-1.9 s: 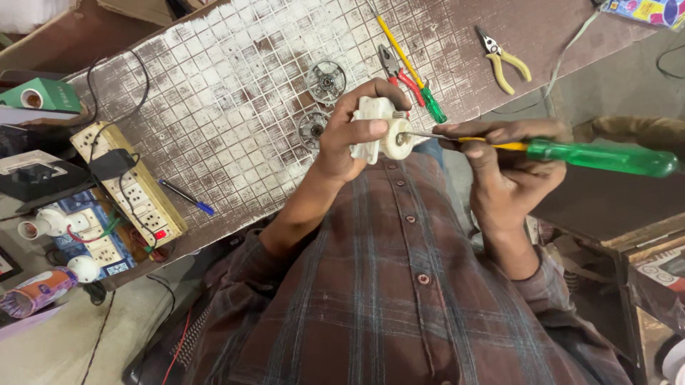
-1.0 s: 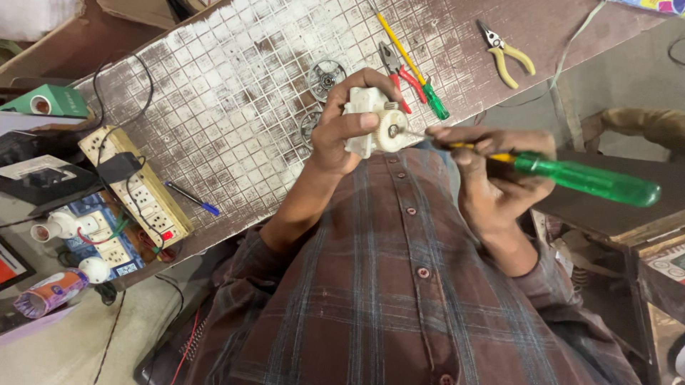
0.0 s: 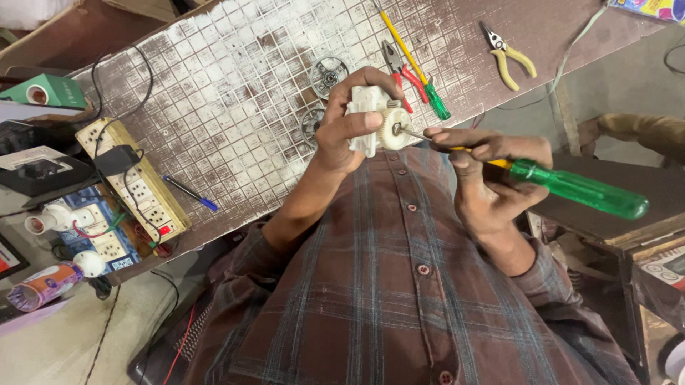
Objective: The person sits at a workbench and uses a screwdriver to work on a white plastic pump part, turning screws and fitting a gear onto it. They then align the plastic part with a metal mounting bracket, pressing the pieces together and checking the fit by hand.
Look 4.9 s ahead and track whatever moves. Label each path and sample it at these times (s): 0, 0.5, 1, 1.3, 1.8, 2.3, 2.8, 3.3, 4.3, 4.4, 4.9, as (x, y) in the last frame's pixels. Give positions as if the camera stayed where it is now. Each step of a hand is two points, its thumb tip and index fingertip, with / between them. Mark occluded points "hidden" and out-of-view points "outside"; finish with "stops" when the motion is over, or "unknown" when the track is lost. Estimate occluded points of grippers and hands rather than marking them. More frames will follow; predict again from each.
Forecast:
white plastic pump part with gear: (378, 121) (373, 119) (375, 123) (374, 122) (308, 108) (263, 99) (257, 80) (257, 88) (266, 94) (271, 94) (237, 51)
green-handled screwdriver with short yellow shaft: (520, 169) (517, 169) (525, 165) (527, 164) (470, 56) outside outside outside outside outside outside
left hand: (371, 122)/(395, 93) (368, 121)/(389, 91) (373, 128)/(394, 97) (370, 128)/(389, 98) (294, 107)/(312, 78) (248, 96)/(263, 75) (243, 79)/(257, 58) (242, 88)/(258, 67) (253, 93)/(265, 70) (257, 94)/(268, 73) (236, 54)/outside
right hand: (466, 148)/(492, 145) (459, 146)/(488, 145) (468, 143)/(500, 142) (467, 144)/(501, 143) (436, 39)/(446, 38) outside outside outside outside outside outside

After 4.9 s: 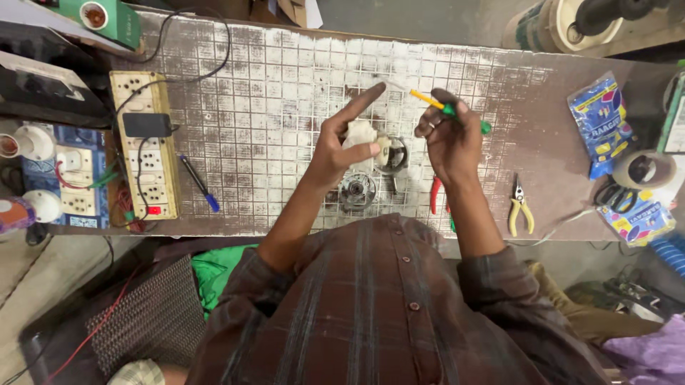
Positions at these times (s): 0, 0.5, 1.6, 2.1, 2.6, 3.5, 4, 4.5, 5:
white plastic pump part with gear: (367, 143) (357, 68) (399, 163) (404, 231) (417, 240) (315, 111) (299, 78) (396, 156) (471, 252)
green-handled screwdriver with short yellow shaft: (446, 109) (467, 139) (533, 240) (556, 287) (544, 297) (505, 275) (487, 238) (513, 281) (567, 352)
left hand: (370, 151)/(378, 94) (364, 62)/(364, 23) (395, 158)/(415, 108) (404, 220)/(417, 211) (424, 235)/(432, 217) (336, 116)/(329, 76) (329, 74)/outside (390, 140)/(416, 130) (481, 249)/(492, 228)
right hand: (464, 106)/(438, 95) (481, 142)/(463, 122) (531, 238)/(526, 226) (548, 283)/(539, 270) (515, 280)/(539, 278) (484, 263)/(494, 261) (465, 230)/(476, 225) (488, 256)/(502, 253) (541, 334)/(540, 317)

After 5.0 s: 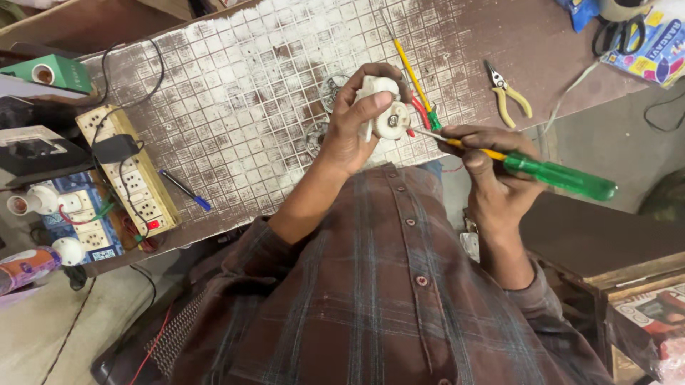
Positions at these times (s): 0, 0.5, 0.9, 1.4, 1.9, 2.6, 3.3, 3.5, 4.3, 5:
white plastic pump part with gear: (383, 110) (397, 119) (397, 119) (398, 121) (397, 121) (395, 119) (393, 118) (388, 114) stops
green-handled screwdriver with short yellow shaft: (513, 161) (519, 177) (517, 180) (512, 192) (506, 196) (504, 192) (503, 191) (498, 194) (505, 181) (507, 179)
left hand: (384, 98)/(395, 76) (402, 115)/(409, 88) (401, 117)/(411, 88) (403, 116)/(414, 92) (405, 117)/(413, 92) (406, 116)/(410, 90) (404, 114)/(406, 90) (398, 108)/(403, 85) stops
right hand: (472, 151)/(477, 142) (477, 162)/(488, 157) (460, 157)/(496, 155) (467, 168)/(488, 166) (462, 172)/(481, 171) (460, 166)/(481, 165) (456, 163)/(479, 164) (450, 172)/(474, 169) (452, 154)/(484, 158) (453, 153)/(485, 157)

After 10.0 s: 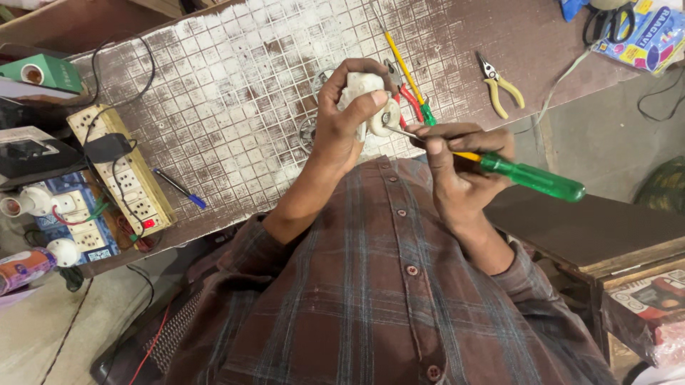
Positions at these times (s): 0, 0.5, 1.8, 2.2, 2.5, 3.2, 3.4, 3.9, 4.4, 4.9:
white plastic pump part with gear: (370, 106) (368, 106) (372, 104) (372, 106) (372, 105) (370, 103) (371, 102) (349, 101) (218, 116) (146, 65)
green-handled screwdriver with short yellow shaft: (488, 161) (496, 155) (495, 149) (491, 151) (501, 146) (496, 146) (494, 147) (469, 127) (341, 70) outside
left hand: (381, 99)/(383, 76) (379, 99)/(382, 76) (384, 96)/(387, 74) (384, 98)/(387, 76) (384, 98)/(386, 76) (380, 97)/(384, 74) (383, 97)/(387, 76) (340, 84)/(348, 75) (196, 104)/(206, 99) (152, 51)/(137, 48)
right hand: (437, 138)/(465, 141) (443, 133)/(471, 136) (445, 125)/(474, 128) (435, 130)/(465, 131) (446, 122)/(475, 125) (440, 127)/(471, 126) (438, 129)/(468, 128) (429, 117)/(449, 110) (364, 51)/(344, 53) outside

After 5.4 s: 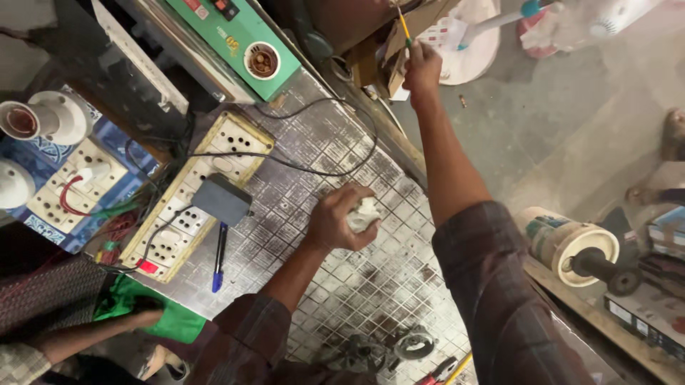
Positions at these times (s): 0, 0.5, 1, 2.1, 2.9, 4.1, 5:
white plastic pump part with gear: (363, 213) (362, 214) (365, 222) outside outside outside outside
green-handled screwdriver with short yellow shaft: (410, 45) (412, 40) (469, 140) outside outside outside outside
left hand: (375, 217)/(371, 193) (376, 220)/(371, 195) (383, 226)/(380, 200) outside outside outside outside
right hand: (410, 27)/(402, 37) (408, 48)/(412, 33) (468, 151)/(479, 131) outside outside outside outside

